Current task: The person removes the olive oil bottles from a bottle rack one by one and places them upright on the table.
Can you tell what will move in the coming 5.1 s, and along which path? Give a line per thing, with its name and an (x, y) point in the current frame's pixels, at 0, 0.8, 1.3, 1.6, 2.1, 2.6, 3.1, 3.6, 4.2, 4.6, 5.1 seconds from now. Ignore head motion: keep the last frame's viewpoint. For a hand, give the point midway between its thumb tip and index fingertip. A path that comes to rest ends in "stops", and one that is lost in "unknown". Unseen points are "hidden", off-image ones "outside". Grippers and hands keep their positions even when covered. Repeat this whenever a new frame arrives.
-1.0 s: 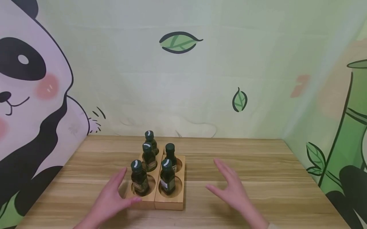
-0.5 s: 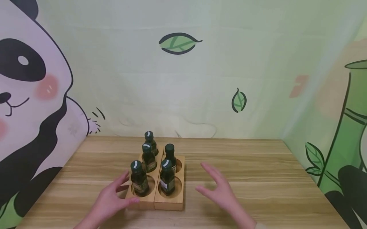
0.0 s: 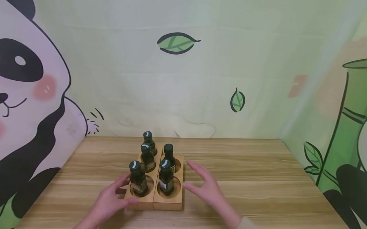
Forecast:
dark olive oil bottle with white-marked cap: (166, 178) (166, 178) (166, 178) (166, 178) (165, 178) (165, 178) (170, 171) (186, 167) (207, 168) (219, 163) (227, 159)
right hand: (183, 167) (170, 163) (164, 162) (162, 161) (161, 161) (163, 161) (170, 156) (186, 151) (206, 151) (216, 148) (224, 144)

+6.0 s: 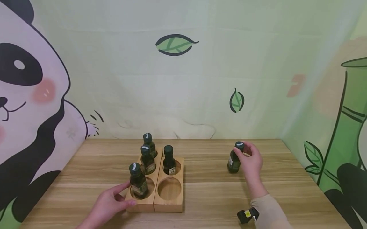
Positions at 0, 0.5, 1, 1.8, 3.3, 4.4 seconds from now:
right hand: (232, 143) (232, 144) (233, 144) (236, 150) (201, 156) (178, 155)

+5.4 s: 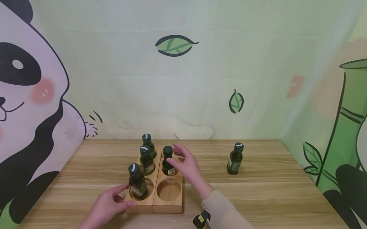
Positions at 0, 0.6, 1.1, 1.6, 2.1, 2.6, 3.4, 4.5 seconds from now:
dark olive oil bottle with plain cap: (168, 162) (168, 162) (168, 162) (171, 159) (176, 154) (184, 157) (200, 165) (225, 168)
right hand: (169, 148) (167, 147) (167, 148) (170, 145) (175, 139) (184, 141) (200, 148) (223, 152)

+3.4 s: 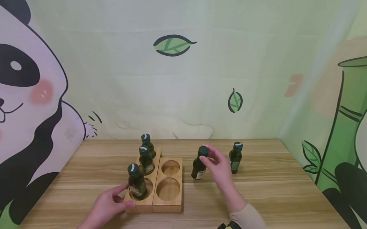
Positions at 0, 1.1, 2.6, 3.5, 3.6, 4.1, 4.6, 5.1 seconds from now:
dark olive oil bottle with plain cap: (200, 164) (224, 167) (250, 164) (250, 160) stops
right hand: (199, 148) (222, 151) (248, 147) (247, 144) (247, 144) (248, 144) (250, 146) (254, 147)

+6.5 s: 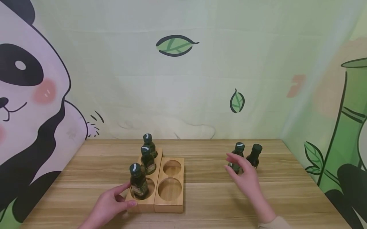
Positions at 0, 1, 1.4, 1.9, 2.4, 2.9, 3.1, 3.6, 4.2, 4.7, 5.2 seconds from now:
dark olive oil bottle with tan label: (139, 181) (139, 181) (139, 181) (139, 181) (139, 181) (139, 181) (139, 181) (138, 182) (138, 182) (138, 178) (145, 173)
right hand: (221, 157) (187, 163) (174, 166) (159, 168) (148, 169) (139, 165) (137, 164) (135, 163) (135, 163) (136, 162) (143, 157)

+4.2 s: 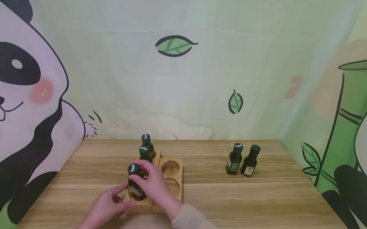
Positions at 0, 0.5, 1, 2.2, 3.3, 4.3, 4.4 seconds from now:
dark olive oil bottle with tan label: (136, 183) (137, 179) (143, 174) (201, 173) (236, 173) stops
right hand: (133, 164) (134, 162) (141, 157) (198, 156) (232, 156) (236, 156) (236, 155)

